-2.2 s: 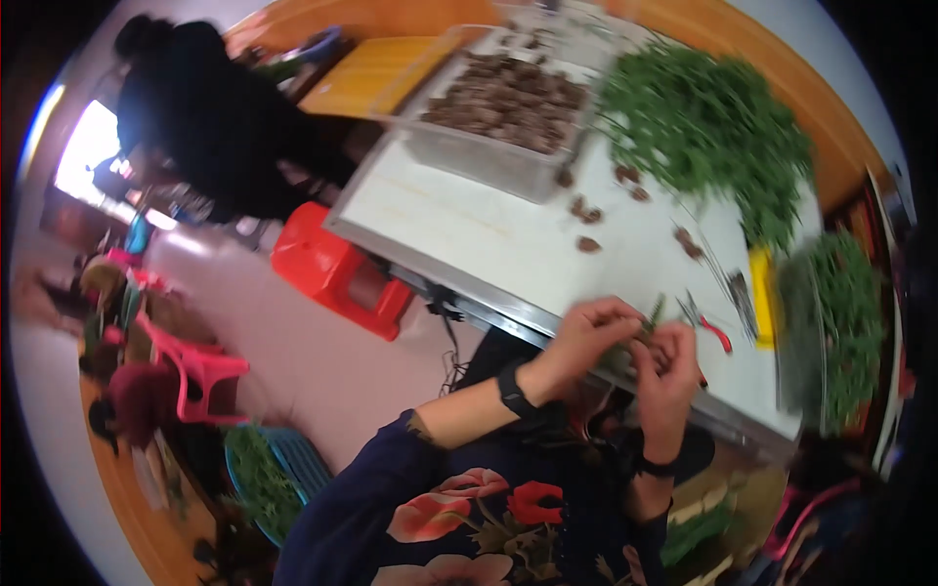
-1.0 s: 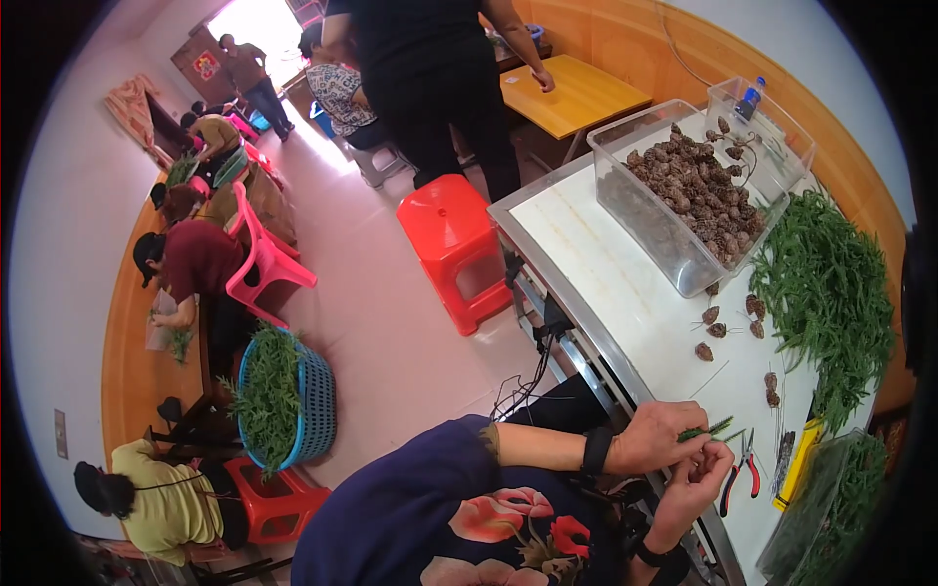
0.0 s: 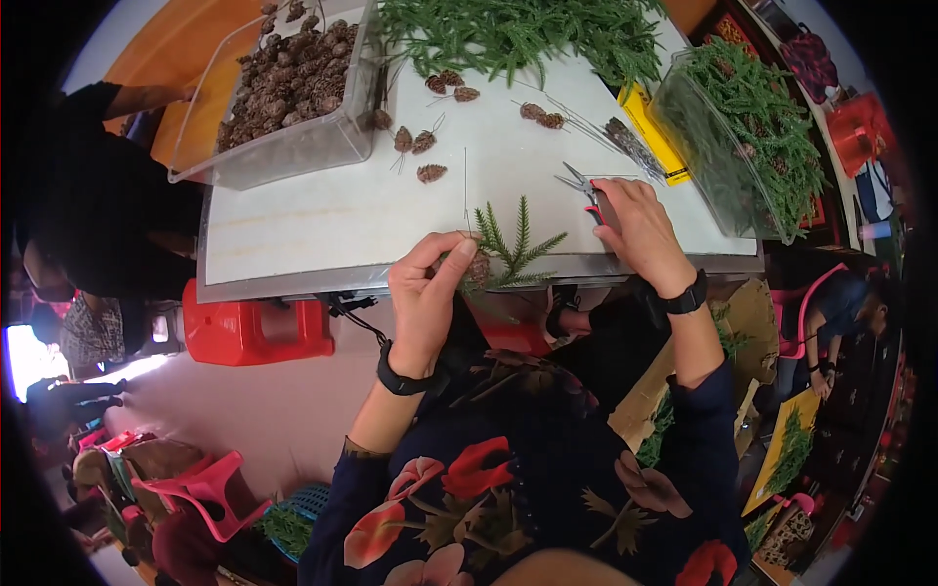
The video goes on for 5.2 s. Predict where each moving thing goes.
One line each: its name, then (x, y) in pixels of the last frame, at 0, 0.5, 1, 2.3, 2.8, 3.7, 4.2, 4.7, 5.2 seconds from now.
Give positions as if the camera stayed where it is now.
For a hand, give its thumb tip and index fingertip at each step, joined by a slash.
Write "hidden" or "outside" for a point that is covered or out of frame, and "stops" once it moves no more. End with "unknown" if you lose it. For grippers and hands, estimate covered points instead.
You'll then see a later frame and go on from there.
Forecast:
green pine sprig with wired pine cone: (510, 264) (504, 267) (522, 286) (516, 341) (505, 293) (515, 337) (521, 301) (518, 341) (521, 280)
red-handled needle-nose pliers: (591, 190) (607, 186) (556, 243) (546, 266) (550, 262) (559, 244) (551, 255) (549, 266) (567, 260)
left hand: (468, 248)/(473, 241) (459, 247)/(467, 239) (488, 258)/(495, 254) (499, 293)/(507, 291) (498, 268)/(495, 268) (498, 281)/(511, 279) (496, 271)/(504, 268) (504, 285)/(514, 279) (507, 262)/(504, 263)
right hand: (604, 231)/(602, 182) (614, 203)/(611, 181) (590, 254)/(572, 235) (573, 265)/(547, 253) (579, 278)/(564, 263) (572, 261)/(550, 239) (582, 269)/(557, 247) (565, 271)/(548, 255) (568, 282)/(570, 273)

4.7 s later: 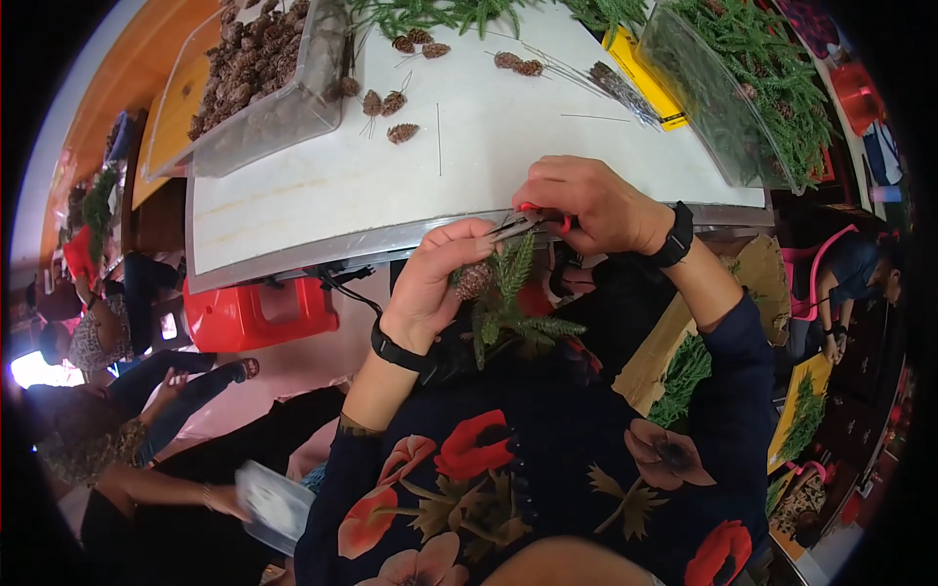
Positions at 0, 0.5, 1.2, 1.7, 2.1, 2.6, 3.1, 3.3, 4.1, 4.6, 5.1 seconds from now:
green pine sprig with wired pine cone: (504, 303) (505, 237) (487, 255) (474, 256) (463, 260) (487, 260) (540, 254) (549, 261) (533, 307) (534, 322) (538, 304)
red-handled needle-nose pliers: (533, 220) (554, 213) (832, 194) (816, 184) (805, 178) (796, 241) (789, 318) (749, 300) (573, 247) (568, 252) (583, 241)
clear plastic bin of green sprigs with pine cones: (733, 88) (733, 88) (760, 90) (742, 81) (755, 98) (777, 141) (765, 145) stops
left hand: (484, 243)/(495, 237) (488, 219)/(486, 220) (471, 211)/(479, 217) (461, 204)/(468, 212) (447, 210)/(457, 217) (465, 216)/(473, 215) (500, 227)/(506, 220) (525, 240)/(532, 229) (519, 256)/(524, 257) (527, 272)/(531, 277) (525, 259)/(531, 253)
right hand: (553, 225)/(531, 208) (558, 237)/(560, 226) (808, 172)/(804, 187) (767, 132)/(766, 148) (793, 158)/(789, 167) (799, 212)/(789, 219) (805, 326)/(806, 294) (713, 311)/(710, 276) (587, 260)/(578, 231) (589, 254)/(574, 234) (598, 257)/(593, 237)

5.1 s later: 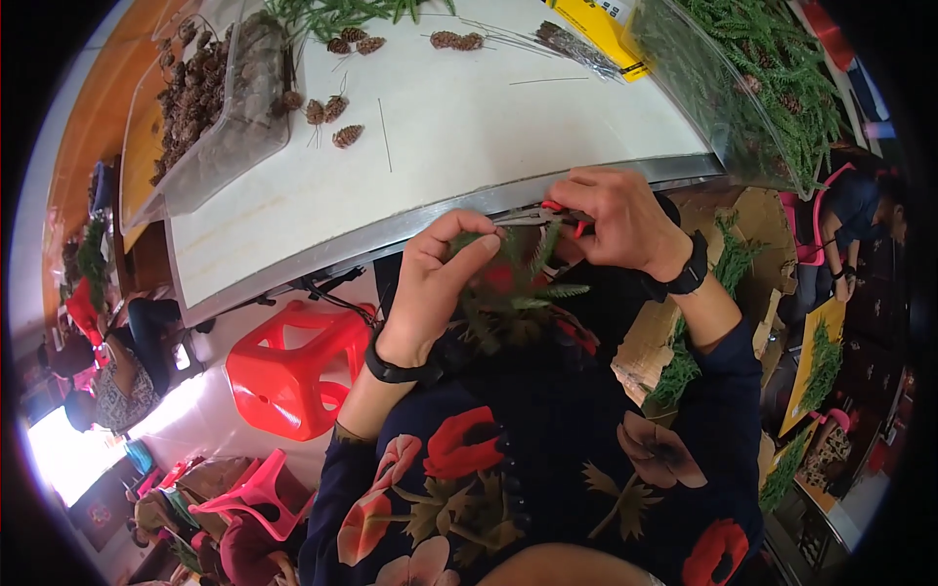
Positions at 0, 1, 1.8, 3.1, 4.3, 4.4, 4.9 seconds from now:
green pine sprig with wired pine cone: (509, 290) (488, 252) (408, 215) (421, 223) (439, 230) (441, 223) (456, 213)
red-handled needle-nose pliers: (551, 215) (538, 219) (470, 223) (455, 204) (455, 195) (461, 192) (481, 189)
left hand: (488, 244)/(494, 237) (479, 230)/(480, 225) (402, 197)/(395, 193) (424, 206)/(415, 206) (434, 199)/(435, 202) (436, 195)/(438, 196) (455, 198)/(455, 197)
right hand: (571, 229)/(561, 209) (552, 243)/(541, 209) (480, 267)/(466, 229) (464, 248)/(463, 237) (468, 232)/(471, 211) (472, 225)/(475, 205) (490, 225)/(494, 210)

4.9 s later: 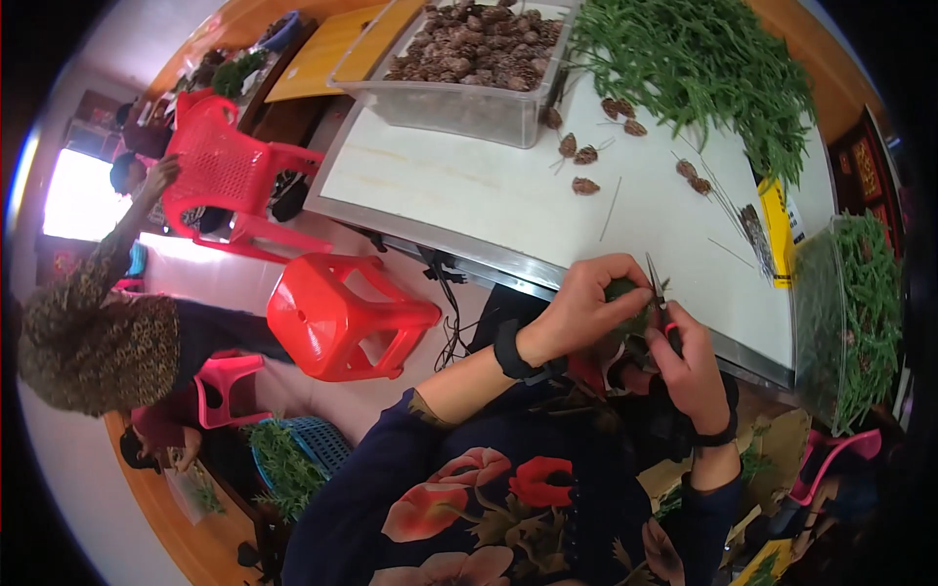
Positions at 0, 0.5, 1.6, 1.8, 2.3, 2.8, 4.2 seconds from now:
green pine sprig with wired pine cone: (633, 308) (631, 331) (631, 334) (629, 334) (604, 327) (598, 329) (612, 351)
red-handled needle-nose pliers: (661, 305) (658, 315) (646, 317) (651, 315) (641, 300) (653, 306) (650, 316)
left hand: (641, 297)/(639, 296) (638, 306)/(638, 308) (635, 308)/(631, 305) (632, 309)/(628, 308) (617, 299)/(617, 301) (616, 290)/(615, 293) (632, 314)/(634, 314)
right hand: (651, 333)/(657, 324) (650, 345)/(649, 348) (635, 357)/(634, 336) (649, 337)/(651, 320) (635, 337)/(638, 314) (651, 340)/(656, 307) (646, 346)/(654, 323)

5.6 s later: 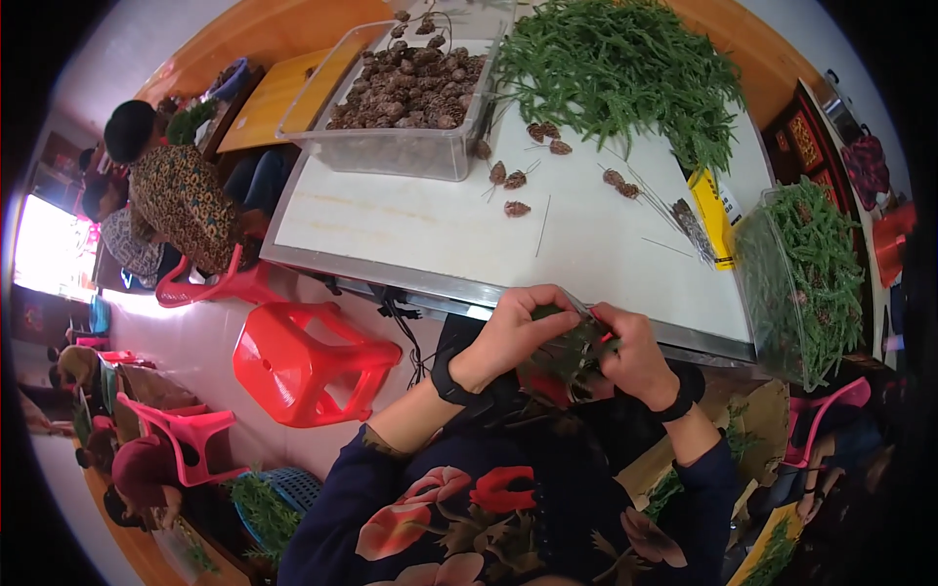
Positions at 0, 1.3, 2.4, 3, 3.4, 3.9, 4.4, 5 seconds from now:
green pine sprig with wired pine cone: (566, 346) (595, 378) (610, 329) (602, 325) (598, 309) (590, 326) (577, 317) (580, 319)
red-handled needle-nose pliers: (598, 325) (641, 373) (648, 328) (625, 309) (621, 304) (611, 302) stops
left hand: (573, 317)/(579, 315) (543, 22)/(520, 7) (620, 289)/(627, 270) (609, 307)/(615, 289) (601, 302)/(602, 286) (602, 299)/(604, 292) (586, 298)/(583, 294) (591, 300)/(596, 296)
right hand: (600, 338)/(590, 316) (631, 394)/(621, 376) (647, 346)/(647, 321) (622, 337)/(620, 316) (621, 327)/(629, 305) (613, 322)/(622, 300) (609, 327)/(619, 305) (608, 331)/(623, 317)

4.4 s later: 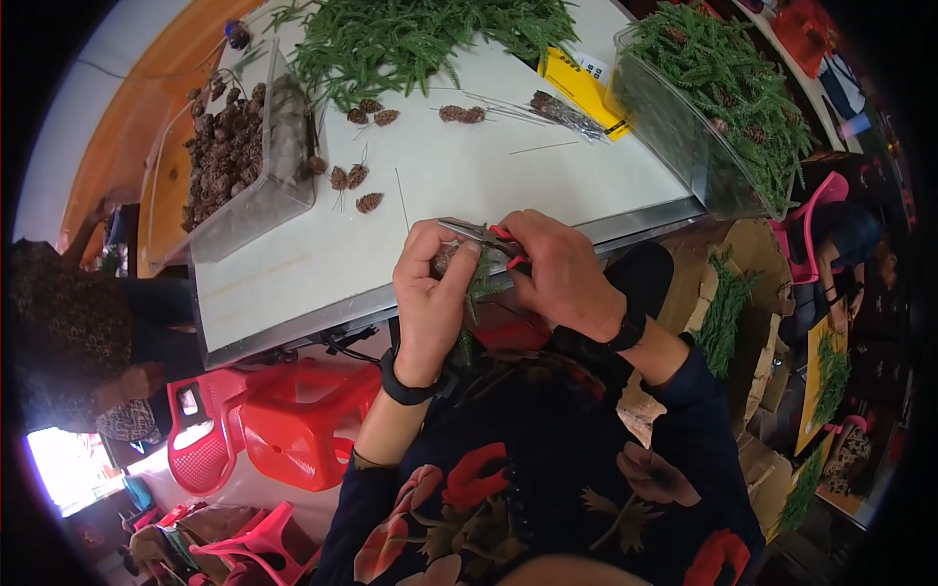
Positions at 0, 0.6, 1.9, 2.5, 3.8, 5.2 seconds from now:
green pine sprig with wired pine cone: (472, 274) (477, 273) (476, 293) (480, 281) (491, 313) (499, 332)
red-handled needle-nose pliers: (498, 242) (505, 244) (533, 220) (514, 252) (519, 265) (525, 279)
left hand: (470, 250)/(464, 248) (476, 250)/(478, 243) (485, 262)/(486, 259) (490, 262)/(488, 264) (479, 274)/(487, 266) (502, 287)/(512, 283)
right hand: (514, 264)/(509, 237) (516, 267)/(522, 246) (525, 245)/(523, 237) (509, 255)/(521, 249) (536, 287)/(522, 256) (524, 291)/(529, 270)

